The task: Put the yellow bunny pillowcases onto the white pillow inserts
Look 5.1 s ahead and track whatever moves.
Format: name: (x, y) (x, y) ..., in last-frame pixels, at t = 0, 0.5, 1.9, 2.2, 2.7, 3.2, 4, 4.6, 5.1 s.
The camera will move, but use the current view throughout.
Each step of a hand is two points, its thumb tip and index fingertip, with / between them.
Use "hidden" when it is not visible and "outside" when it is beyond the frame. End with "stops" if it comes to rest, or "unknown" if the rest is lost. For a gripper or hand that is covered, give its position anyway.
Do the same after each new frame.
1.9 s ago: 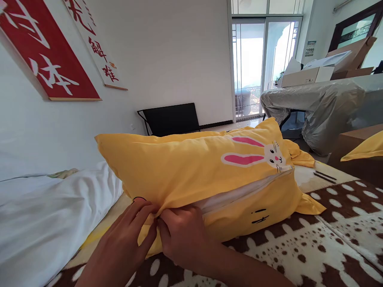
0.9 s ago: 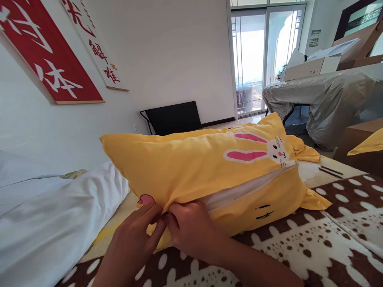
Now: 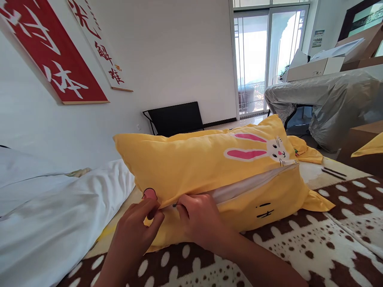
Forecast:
left hand: (156, 211)/(156, 216) (169, 207)/(174, 200) (169, 199)/(171, 209) (169, 199)/(171, 209) (171, 198)/(172, 209) stops
right hand: (184, 207)/(183, 217) (181, 208)/(175, 214) (179, 211)/(180, 216) (181, 210)/(181, 218) (192, 207)/(194, 216) (195, 202)/(195, 211) (199, 200)/(201, 209) (205, 197)/(205, 207) (208, 197)/(208, 206)

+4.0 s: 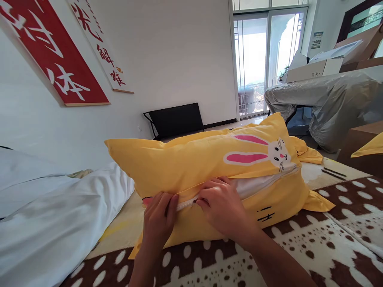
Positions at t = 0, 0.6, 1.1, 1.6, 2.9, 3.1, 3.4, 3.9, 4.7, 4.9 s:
pillow in yellow bunny pillowcase: (219, 183) (219, 183) (220, 183) (219, 184) (217, 185) (216, 185) (216, 184) (214, 186) (220, 178) (225, 178)
left hand: (174, 197)/(174, 208) (174, 198)/(173, 209) (175, 197)/(173, 209) (174, 200)/(171, 213) (175, 198)/(177, 205) (175, 197)/(176, 206) (176, 197)/(176, 206) (176, 197)/(175, 206) (189, 184)/(185, 190) (262, 182)/(264, 173)
right hand: (200, 200)/(202, 209) (206, 197)/(207, 207) (209, 197)/(210, 206) (214, 198)/(216, 209) (250, 192)/(246, 197) (253, 190)/(249, 195) (258, 184)/(256, 191) (262, 182)/(264, 187) (292, 175)/(298, 181) (291, 177)/(296, 183)

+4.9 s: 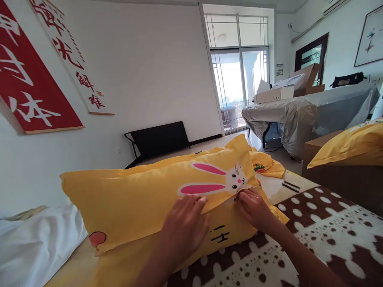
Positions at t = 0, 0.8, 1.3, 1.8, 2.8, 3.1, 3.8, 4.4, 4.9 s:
pillow in yellow bunny pillowcase: (171, 214) (170, 210) (170, 211) (171, 210) (171, 210) (171, 210) (173, 206) (172, 210) (172, 209)
left hand: (203, 215)/(206, 205) (226, 192)/(228, 197) (225, 193)/(227, 198) (225, 192)/(227, 198) (225, 193)/(227, 198) (224, 193)/(226, 199) (227, 201)/(232, 205) stops
right hand: (240, 202)/(244, 208) (241, 200)/(237, 202) (249, 191)/(249, 196) (247, 190)/(249, 195) (254, 184)/(255, 190) (255, 184)/(256, 190) (253, 185)/(253, 190) (256, 185)/(255, 188) (256, 184)/(256, 190)

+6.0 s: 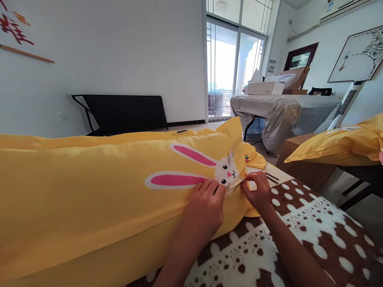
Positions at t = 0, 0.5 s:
right hand: (246, 179)/(247, 183) (245, 178)/(241, 176)

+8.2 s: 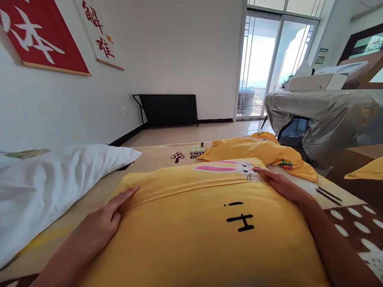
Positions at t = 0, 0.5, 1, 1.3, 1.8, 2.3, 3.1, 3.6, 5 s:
pillow in yellow bunny pillowcase: (197, 226) (202, 226) (198, 227) (197, 227) (193, 242) (191, 246) (193, 234) (196, 243) hidden
left hand: (117, 208)/(132, 189) (172, 222)/(178, 192) (152, 204)/(155, 202) (143, 200)/(142, 207) (140, 205)/(141, 212) (177, 192)/(181, 195) (184, 154)/(185, 152) (197, 171)/(195, 176) unknown
right hand: (267, 179)/(253, 169) (242, 206)/(231, 182) (253, 180)/(252, 186) (256, 176)/(258, 183) (257, 179)/(258, 184) (220, 185)/(215, 188) (205, 160)/(202, 158) (199, 174)/(202, 175) unknown

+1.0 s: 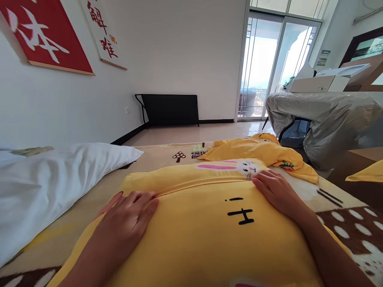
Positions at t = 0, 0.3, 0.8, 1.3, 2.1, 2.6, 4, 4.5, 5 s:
pillow in yellow bunny pillowcase: (200, 225) (199, 225) (195, 240) (194, 243) (195, 232) (198, 242) hidden (202, 258) outside
left hand: (156, 201)/(157, 199) (146, 198)/(145, 205) (144, 202)/(144, 209) (180, 190)/(184, 193) (186, 153)/(188, 151) (199, 170)/(196, 175) unknown
right hand: (255, 180)/(254, 186) (257, 176)/(260, 183) (259, 179)/(259, 184) (222, 184)/(217, 187) (208, 160)/(204, 158) (201, 173)/(204, 175) unknown

